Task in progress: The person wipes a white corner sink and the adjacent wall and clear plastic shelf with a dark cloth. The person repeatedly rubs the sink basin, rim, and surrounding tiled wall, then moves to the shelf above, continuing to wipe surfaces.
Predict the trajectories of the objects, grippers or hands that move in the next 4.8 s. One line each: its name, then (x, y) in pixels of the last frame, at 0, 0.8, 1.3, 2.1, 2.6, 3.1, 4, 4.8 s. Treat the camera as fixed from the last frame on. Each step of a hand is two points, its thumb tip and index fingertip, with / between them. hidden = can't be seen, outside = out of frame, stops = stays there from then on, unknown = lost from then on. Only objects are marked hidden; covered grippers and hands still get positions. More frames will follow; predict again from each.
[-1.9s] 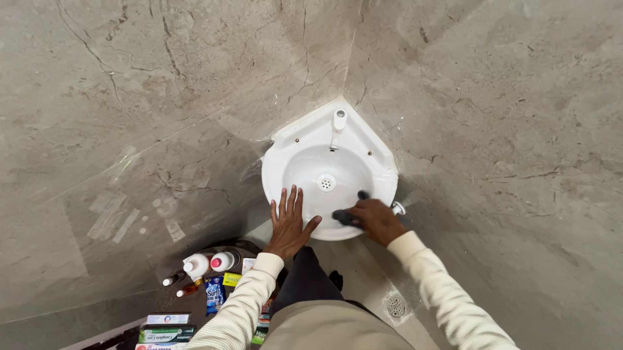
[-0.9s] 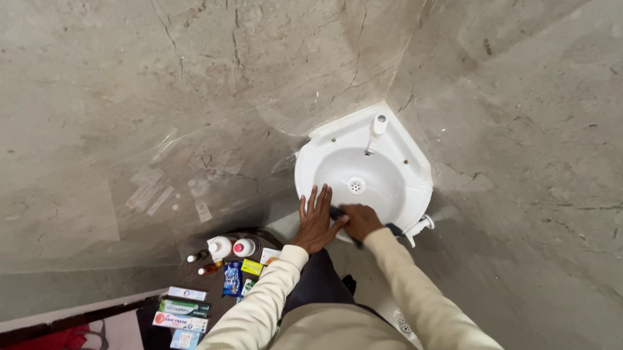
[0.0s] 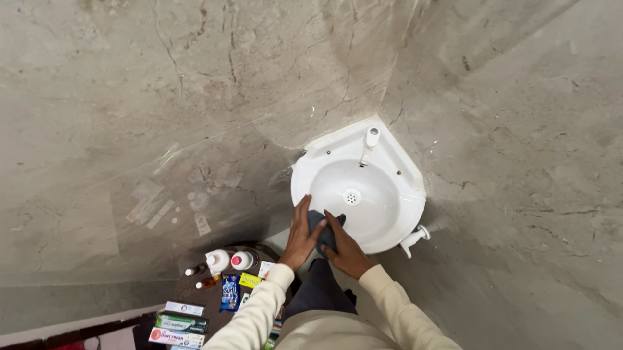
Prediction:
dark cloth: (324, 228) (310, 208) (317, 184) (359, 244) (397, 225) (387, 228) (421, 203) (409, 243)
left hand: (324, 221)/(309, 195) (314, 234)/(309, 207) (317, 195)/(315, 172) (354, 241)/(346, 230) (382, 256)/(383, 218) (373, 252)/(375, 219) (298, 173)/(293, 178) (296, 182)/(300, 193)
right hand: (322, 247)/(325, 212) (320, 232)/(314, 207) (323, 194)/(320, 176) (358, 233)/(350, 227) (392, 250)/(391, 221) (390, 245)/(390, 211) (426, 212)/(415, 197) (414, 246)/(409, 239)

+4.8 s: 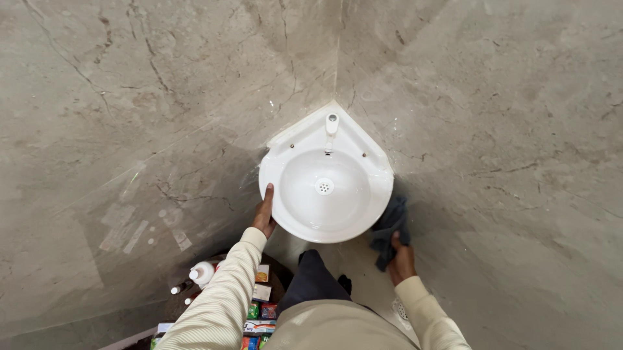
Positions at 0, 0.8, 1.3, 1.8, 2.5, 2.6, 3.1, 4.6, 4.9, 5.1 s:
dark cloth: (389, 229) (380, 236) (391, 210) (389, 241) (392, 219) (393, 215) (396, 214) (348, 218) (298, 216) (280, 185)
left hand: (269, 186)/(277, 196) (278, 193)/(274, 198) (276, 194)/(278, 201) (273, 196)/(279, 198) (277, 194)/(285, 201) (278, 193)/(283, 203) (278, 194)/(286, 202) (281, 222)/(265, 208) (273, 223)/(266, 210) (261, 213)/(249, 201)
right hand: (394, 232)/(390, 226) (388, 227)/(382, 217) (396, 200)/(382, 193) (401, 236)/(395, 229) (405, 202)/(390, 193) (405, 199)/(390, 189) (409, 199)/(395, 190) (341, 228)/(332, 221) (299, 233)/(283, 218) (278, 196)/(264, 185)

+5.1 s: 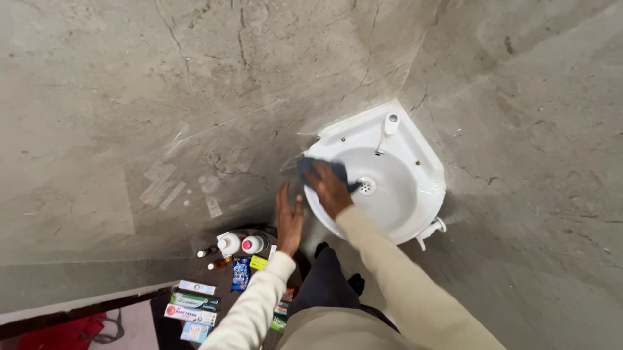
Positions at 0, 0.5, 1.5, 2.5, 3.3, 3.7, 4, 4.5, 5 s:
dark cloth: (322, 172) (341, 220) (362, 225) (338, 206) (351, 220) (344, 209) (392, 225) (336, 196) (399, 219)
left hand: (298, 197)/(287, 182) (327, 246)/(326, 217) (347, 243)/(350, 218) (325, 230)/(329, 199) (342, 243)/(342, 215) (332, 226)/(338, 203) (364, 255)/(372, 228) (319, 211)/(331, 191) (389, 148)/(393, 122)
right hand: (318, 183)/(306, 169) (336, 251)/(323, 223) (355, 244)/(346, 224) (327, 230)/(326, 208) (348, 241)/(338, 221) (340, 229)/(333, 208) (376, 251)/(368, 235) (328, 214)/(324, 197) (384, 237)/(375, 217)

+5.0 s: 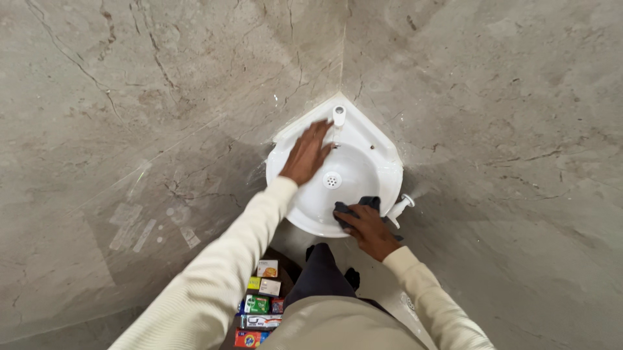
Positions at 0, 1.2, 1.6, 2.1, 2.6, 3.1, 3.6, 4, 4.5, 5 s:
dark cloth: (358, 211) (365, 206) (365, 205) (318, 207) (370, 189) (322, 215) (318, 211) (369, 193) (346, 209) (366, 188)
left hand: (332, 147)/(330, 123) (341, 123)/(347, 121) (327, 124)/(347, 122) (295, 208)/(292, 186) (301, 221)/(294, 200) (303, 221)/(283, 197) stops
right hand: (349, 231)/(336, 214) (349, 224)/(339, 207) (349, 225)/(339, 209) (302, 219)/(297, 201) (365, 213)/(351, 199) (322, 232)/(311, 213) (310, 229)/(303, 213) (360, 217)/(351, 209) (345, 217)/(333, 214) (342, 207)/(340, 197)

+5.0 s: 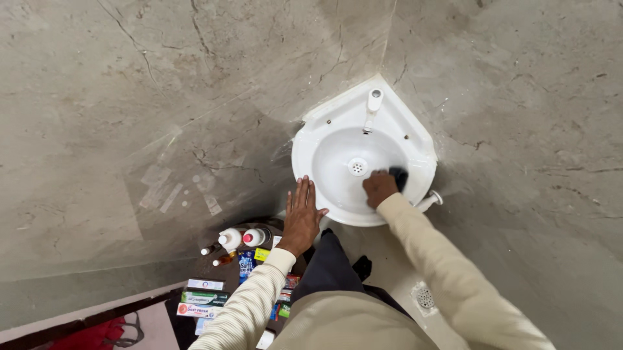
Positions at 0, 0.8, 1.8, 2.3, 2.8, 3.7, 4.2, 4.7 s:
dark cloth: (395, 179) (373, 198) (385, 193) (393, 193) (339, 205) (307, 152) (326, 220) (298, 158)
left hand: (327, 209)/(310, 182) (325, 208)/(309, 181) (324, 208)/(308, 181) (327, 208)/(309, 181) (310, 221)/(301, 192) (292, 173)/(294, 140) (306, 231)/(316, 211) (287, 177)/(291, 150)
right hand: (367, 196)/(366, 185) (348, 200)/(344, 197) (382, 215)/(364, 198) (394, 215)/(373, 202) (350, 234)/(328, 213) (305, 166)/(298, 149) (342, 235)/(321, 217) (304, 165)/(294, 152)

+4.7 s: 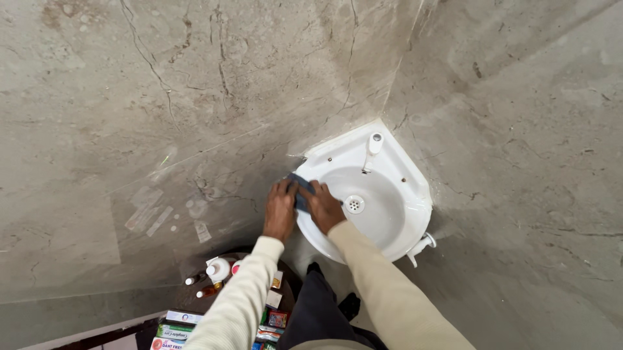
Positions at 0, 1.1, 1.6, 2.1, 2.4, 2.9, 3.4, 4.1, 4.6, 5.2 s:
dark cloth: (303, 192) (324, 233) (309, 211) (342, 261) (316, 217) (320, 232) (309, 193) (318, 238) (324, 189) (357, 169)
left hand: (290, 209)/(297, 183) (303, 246)/(322, 225) (296, 216)/(308, 202) (317, 279)/(335, 256) (299, 219)/(314, 206) (297, 249)/(314, 222) (294, 209)/(299, 184) (302, 240)/(313, 222) (315, 226)/(298, 196) (317, 228)/(309, 204)
right hand: (308, 200)/(299, 186) (330, 246)/(328, 228) (315, 225)/(313, 208) (351, 283)/(343, 261) (322, 228)/(319, 210) (328, 250)/(320, 226) (312, 206)/(306, 186) (323, 257)/(319, 228) (331, 205)/(323, 181) (349, 185)/(366, 158)

